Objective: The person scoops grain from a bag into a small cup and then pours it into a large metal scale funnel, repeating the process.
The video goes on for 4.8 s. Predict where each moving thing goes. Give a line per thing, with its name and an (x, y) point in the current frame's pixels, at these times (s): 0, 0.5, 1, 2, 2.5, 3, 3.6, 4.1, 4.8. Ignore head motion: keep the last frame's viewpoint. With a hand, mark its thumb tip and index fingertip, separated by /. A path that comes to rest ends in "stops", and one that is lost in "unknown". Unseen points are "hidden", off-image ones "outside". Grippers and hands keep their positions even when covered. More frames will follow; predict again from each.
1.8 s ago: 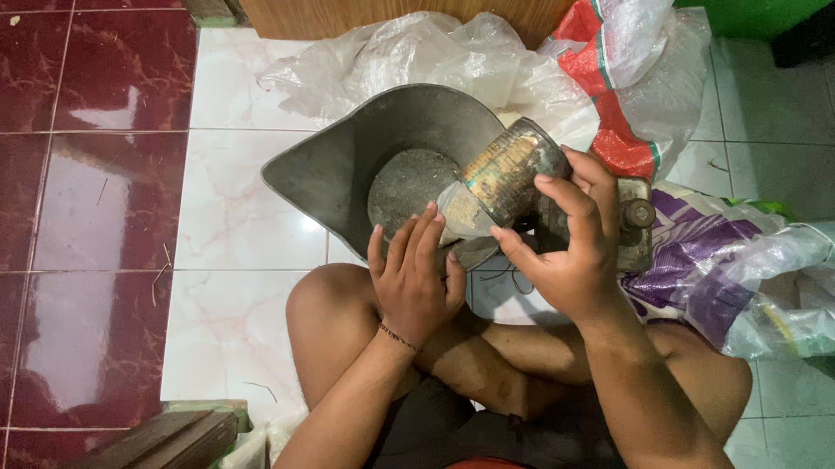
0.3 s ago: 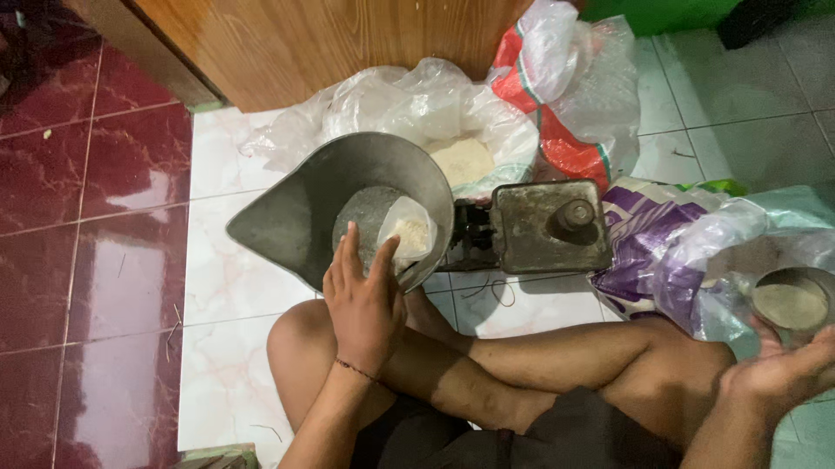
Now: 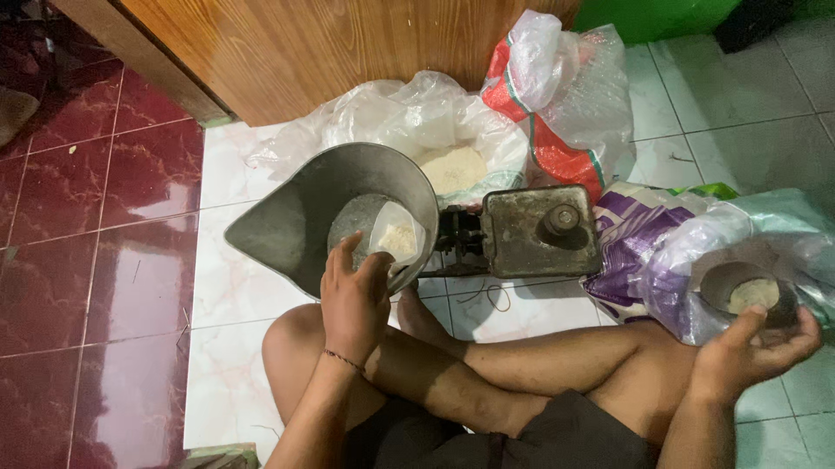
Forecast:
worn metal tin can: (746, 294) (735, 277) (714, 267) (660, 241) (432, 203) (405, 208) (425, 206) (710, 292) (723, 274)
left hand: (382, 265)/(384, 263) (390, 267)/(398, 248) (393, 267)/(398, 266) (380, 263)/(367, 236) (391, 283)/(370, 241) (387, 275)/(368, 247) (388, 276)/(370, 248) (390, 272)/(367, 250) (398, 276)/(371, 247)
right hand: (760, 314)/(793, 310) (710, 278)/(759, 272) (695, 271)/(706, 257) (687, 273)/(719, 253) (429, 244)/(473, 198) (399, 252)/(428, 218) (420, 257)/(460, 217) (751, 323)/(733, 307) (699, 244)/(724, 221)

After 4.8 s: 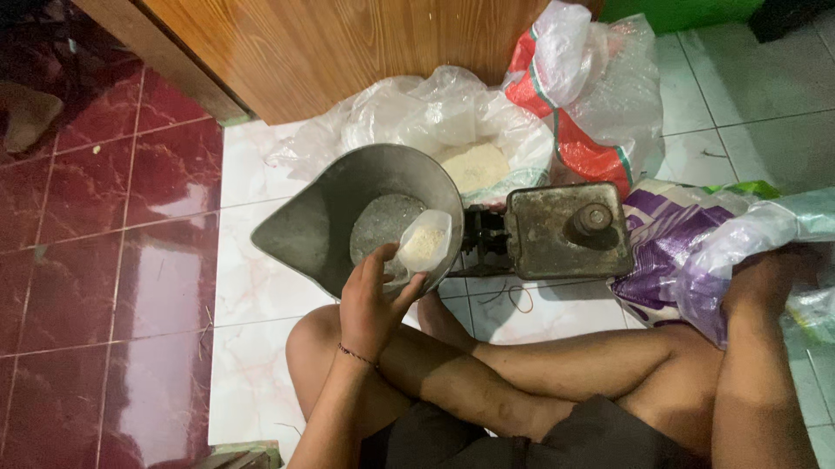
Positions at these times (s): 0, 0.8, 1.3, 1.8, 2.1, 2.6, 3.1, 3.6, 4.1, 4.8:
worn metal tin can: (762, 275) (773, 258) (809, 315) (575, 209) (460, 201) (432, 209) (440, 204) (549, 224) (813, 311) (751, 261)
left hand: (422, 275)/(395, 246) (423, 277)/(399, 248) (427, 277)/(398, 242) (444, 280)/(391, 228) (443, 279)/(390, 225) (442, 277)/(392, 225) (443, 277)/(393, 226) (440, 277)/(395, 228) (445, 275)/(399, 228) (446, 275)/(406, 232)
right hand: (735, 242)/(764, 219) (741, 252)/(770, 238) outside (592, 243)/(648, 201) (461, 245)/(496, 197) (431, 248)/(446, 216) (435, 250)/(465, 207) (581, 250)/(584, 214) outside/(832, 310) (730, 259)/(748, 249)

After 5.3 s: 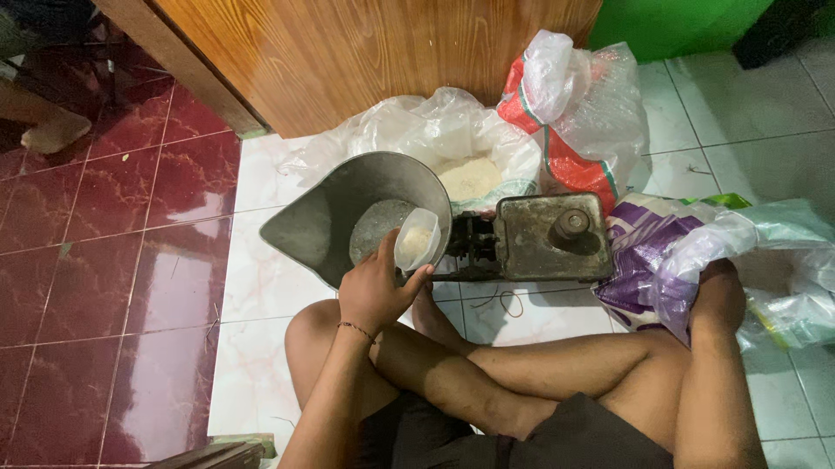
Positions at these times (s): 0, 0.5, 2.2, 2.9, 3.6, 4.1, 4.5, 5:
worn metal tin can: (723, 270) (716, 269) (800, 290) (521, 234) (523, 233) (528, 236) stops
small clear plastic bag of grain: (416, 240) (417, 240) (406, 239) (400, 240) stops
left hand: (430, 269)/(396, 233) (430, 269)/(397, 235) (418, 264)/(387, 229) (410, 274)/(395, 241) (400, 266)/(396, 269) (399, 265)/(398, 262) stops
right hand: (710, 272)/(708, 278) (709, 273)/(719, 264) (781, 296)/(770, 286) (538, 242)/(545, 235) (545, 240)/(548, 238) (550, 242)/(551, 242) stops

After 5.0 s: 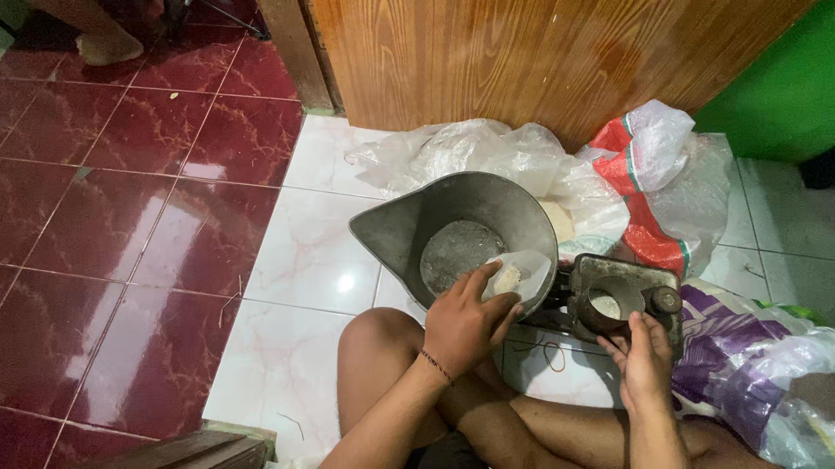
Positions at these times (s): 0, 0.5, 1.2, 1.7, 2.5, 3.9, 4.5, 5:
worn metal tin can: (611, 304) (611, 303) (611, 303) (636, 287) (568, 258) outside (820, 403) hidden
right hand: (635, 317)/(631, 315) (635, 318)/(629, 315) (635, 321)/(630, 316) (658, 310)/(666, 303) (548, 298)/(595, 269) outside outside (777, 360)/(785, 356)

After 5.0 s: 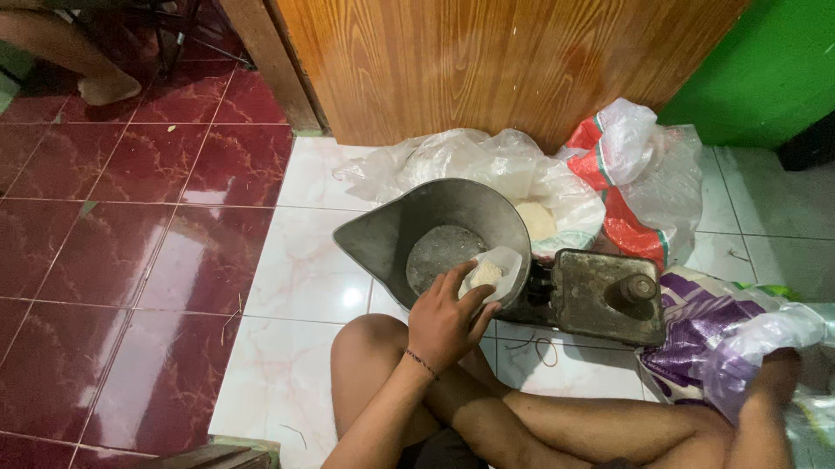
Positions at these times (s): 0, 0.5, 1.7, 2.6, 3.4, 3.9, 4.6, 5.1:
left hand: (496, 301)/(489, 289) (496, 301)/(488, 289) (495, 303)/(487, 290) (495, 303)/(488, 291) (494, 305)/(493, 283) (497, 305)/(480, 262) stops
right hand: (760, 335)/(768, 332) (757, 342)/(764, 340) (759, 343)/(760, 345) (757, 346)/(753, 351) (752, 345)/(744, 352) (757, 347)/(754, 354) (756, 348)/(765, 349) (763, 352)/(775, 350)

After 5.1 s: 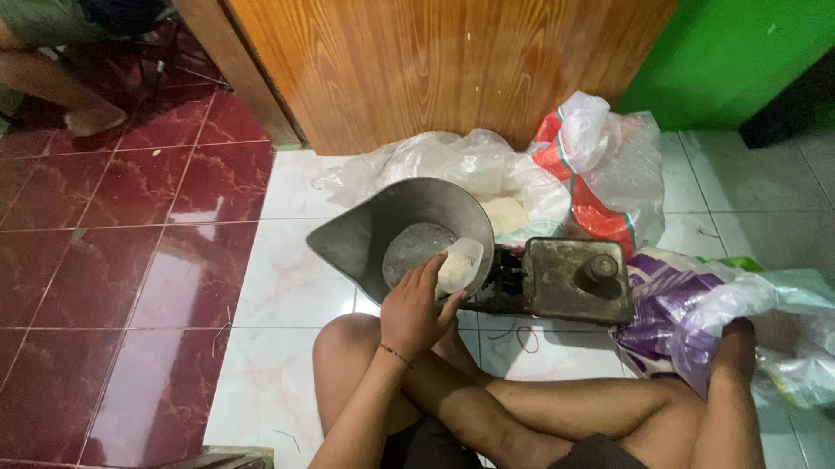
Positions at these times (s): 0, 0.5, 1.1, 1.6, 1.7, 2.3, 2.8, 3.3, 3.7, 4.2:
right hand: (740, 327)/(751, 323) (724, 333)/(726, 332) (715, 330)/(715, 336) (718, 328)/(717, 333) (718, 327)/(717, 332) (724, 330)/(721, 335) (725, 327)/(722, 332) stops

